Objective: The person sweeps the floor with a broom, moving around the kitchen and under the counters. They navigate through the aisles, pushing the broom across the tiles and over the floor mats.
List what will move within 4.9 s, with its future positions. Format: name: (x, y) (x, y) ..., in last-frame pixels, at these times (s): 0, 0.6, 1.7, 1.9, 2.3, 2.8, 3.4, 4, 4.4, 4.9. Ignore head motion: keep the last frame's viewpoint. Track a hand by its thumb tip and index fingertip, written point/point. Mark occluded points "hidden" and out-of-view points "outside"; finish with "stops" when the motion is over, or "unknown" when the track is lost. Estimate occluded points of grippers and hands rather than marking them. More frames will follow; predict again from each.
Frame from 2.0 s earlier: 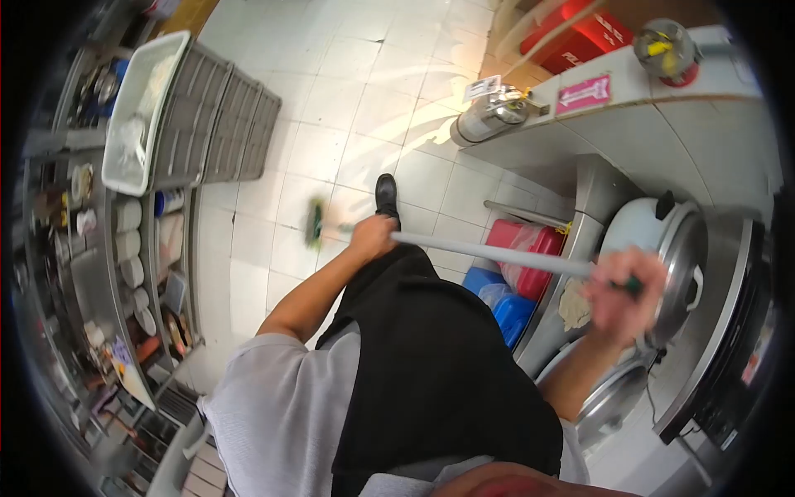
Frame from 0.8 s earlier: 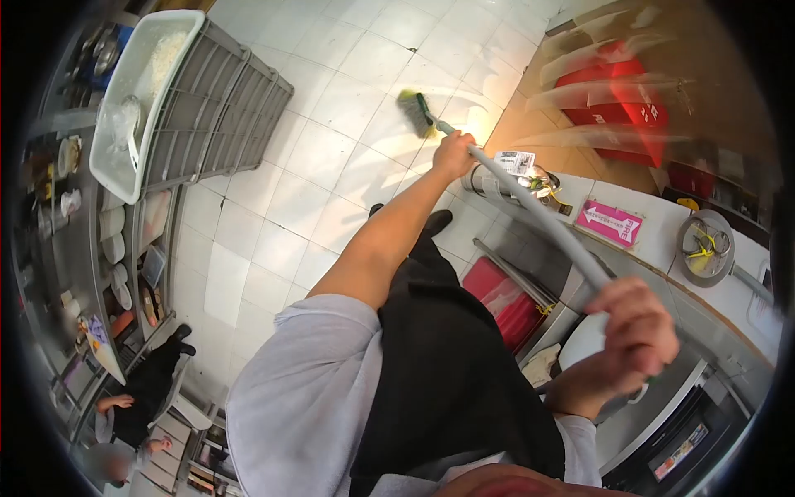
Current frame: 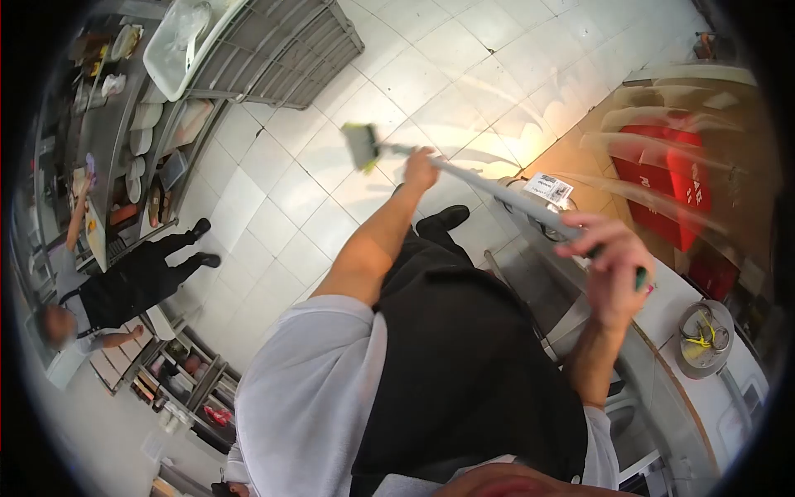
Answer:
broom with gray handle and green bristles: (484, 185) (530, 183) (500, 178) (446, 201) (376, 183) (344, 169) (377, 192) (437, 161) (406, 193) (413, 118)
left hand: (443, 156)/(435, 150) (500, 141)/(489, 142) (480, 158)/(469, 157) (420, 189)/(418, 184) (361, 166)/(356, 168) (336, 150)/(328, 151) (364, 179)/(354, 183) (433, 140)/(420, 143) (383, 177)/(371, 180) (420, 106)/(406, 107)
right hand: (622, 250)/(597, 262) (651, 371)/(624, 332) (710, 406)/(668, 369) (717, 354)/(668, 338) (460, 204)/(446, 226) (397, 174)/(388, 204) (507, 216)/(464, 231) (611, 334)/(552, 295) (629, 263)/(570, 264) (676, 397)/(603, 337)

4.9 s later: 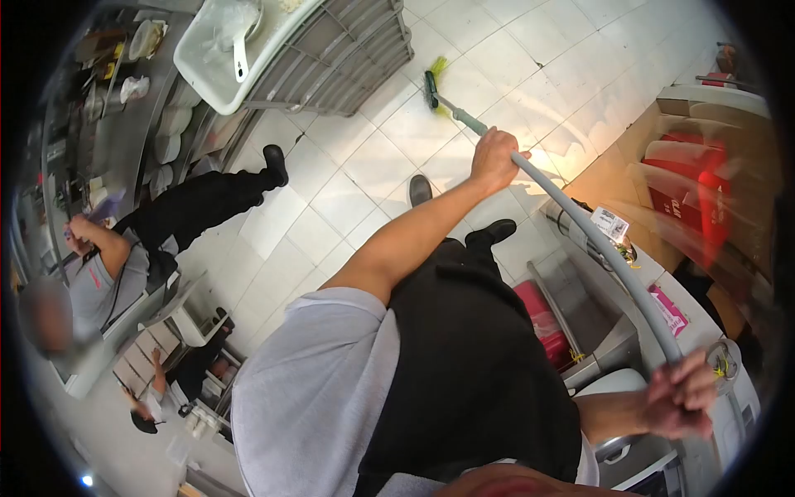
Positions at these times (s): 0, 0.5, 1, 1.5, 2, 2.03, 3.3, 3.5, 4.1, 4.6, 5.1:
broom with gray handle and green bristles: (559, 198) (533, 170) (514, 161) (654, 113) (669, 126) (676, 120) (683, 117) (705, 149) (708, 146) (716, 183) (736, 155)
left hand: (524, 154)/(510, 152) (505, 137)/(493, 136) (440, 158)/(425, 160) (593, 89)/(581, 85) (603, 108)/(590, 105) (612, 105)/(600, 104) (629, 115)/(623, 113) (658, 139)/(650, 135) (661, 122)/(656, 118) (661, 188)/(660, 189) (681, 165)/(677, 163)
right hand: (707, 422)/(683, 395) (675, 363)/(635, 321) (678, 154)/(657, 177) unknown

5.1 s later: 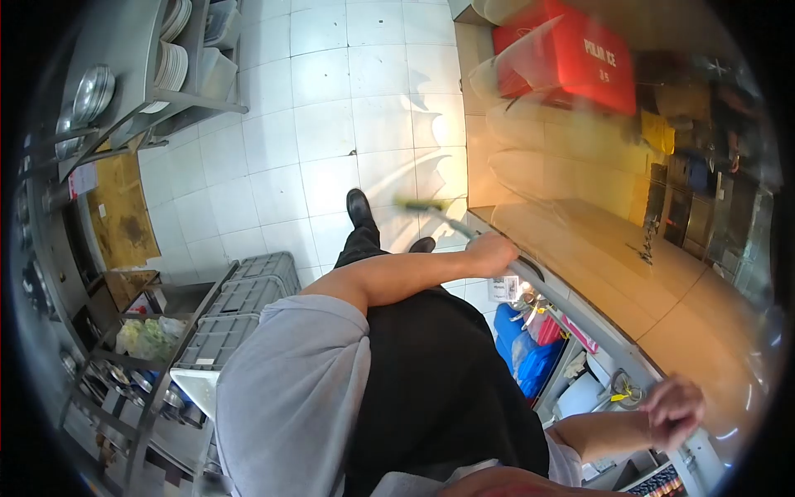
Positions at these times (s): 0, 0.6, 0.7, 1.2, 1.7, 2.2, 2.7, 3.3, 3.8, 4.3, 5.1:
broom with gray handle and green bristles: (547, 288) (465, 234) (414, 246) (431, 156) (424, 206) (409, 140) (258, 247) (190, 261) (103, 236) (119, 280) (97, 255)
left hand: (510, 261)/(506, 256) (447, 207)/(429, 211) (402, 226)/(389, 234) (401, 125)/(395, 136) (376, 220)/(372, 235) (379, 115)/(372, 125) (274, 211)/(275, 220) (210, 249)/(208, 253) (171, 198)/(168, 195) (152, 245)/(154, 248) (137, 218)/(132, 215)
right hand: (695, 422)/(670, 408) (742, 389)/(713, 357) (704, 292)/(644, 292) (626, 288)/(587, 255) (540, 137)/(530, 170) (716, 278)/(656, 231) (194, 352)/(222, 341) (133, 301)/(138, 307) unknown

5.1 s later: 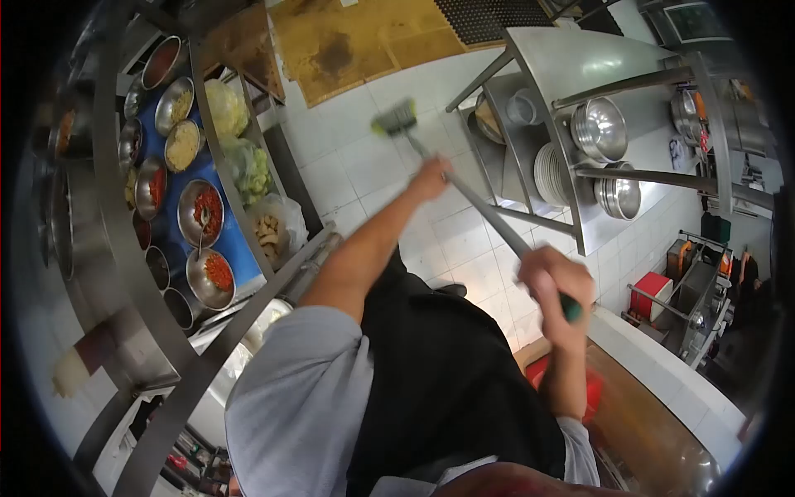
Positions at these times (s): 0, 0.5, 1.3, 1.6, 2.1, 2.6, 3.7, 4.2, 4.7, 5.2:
broom with gray handle and green bristles: (479, 204) (424, 135) outside outside outside outside outside outside outside outside
left hand: (448, 180)/(450, 171) (384, 117)/(382, 102) outside outside outside outside outside outside outside outside
right hand: (535, 269)/(536, 283) (492, 186)/(506, 191) unknown

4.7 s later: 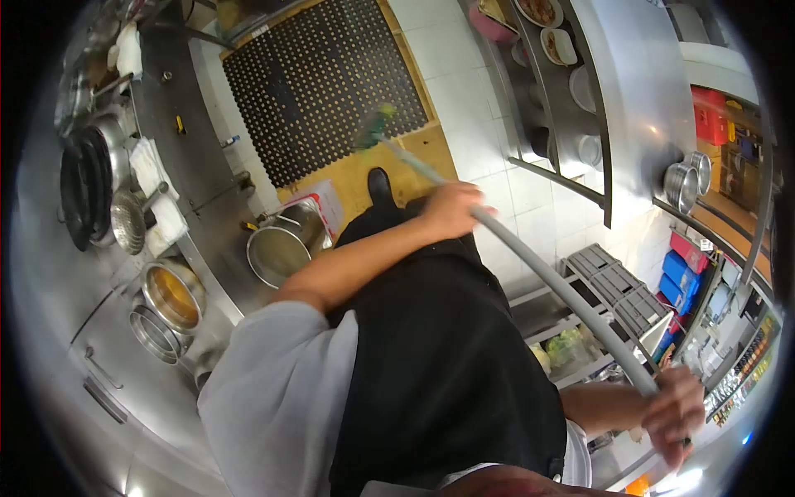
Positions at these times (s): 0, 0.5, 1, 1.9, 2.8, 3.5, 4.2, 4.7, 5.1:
broom with gray handle and green bristles: (518, 246) (569, 223) (406, 143) (300, 42) outside outside outside (523, 23) (524, 157)
left hand: (489, 212)/(471, 209) (526, 201)/(518, 199) (352, 130)/(344, 131) (287, 61)/(283, 67) (311, 41)/(303, 54) outside (451, 14)/(456, 14) (468, 23)/(479, 14) (494, 129)/(504, 120)
right hand: (666, 459)/(657, 426) (695, 347)/(676, 332) (545, 170)/(539, 176) outside unknown

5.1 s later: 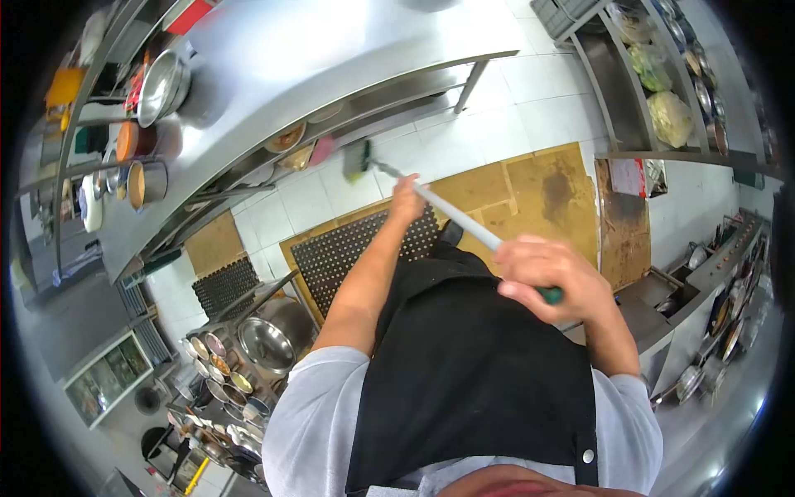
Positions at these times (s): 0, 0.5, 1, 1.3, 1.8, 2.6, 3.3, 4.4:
broom with gray handle and green bristles: (450, 211) (580, 197) (635, 162) (642, 147) (694, 140) (688, 120) (650, 78) (619, 1)
left hand: (426, 187)/(415, 173) (522, 183)/(516, 176) (573, 166)/(566, 161) (581, 147)/(575, 146) (631, 130)/(622, 130) (632, 143)/(631, 139) (597, 65)/(588, 59) (580, 13)/(569, 12)
right hand: (501, 291)/(516, 284) (739, 287)/(707, 270) unknown

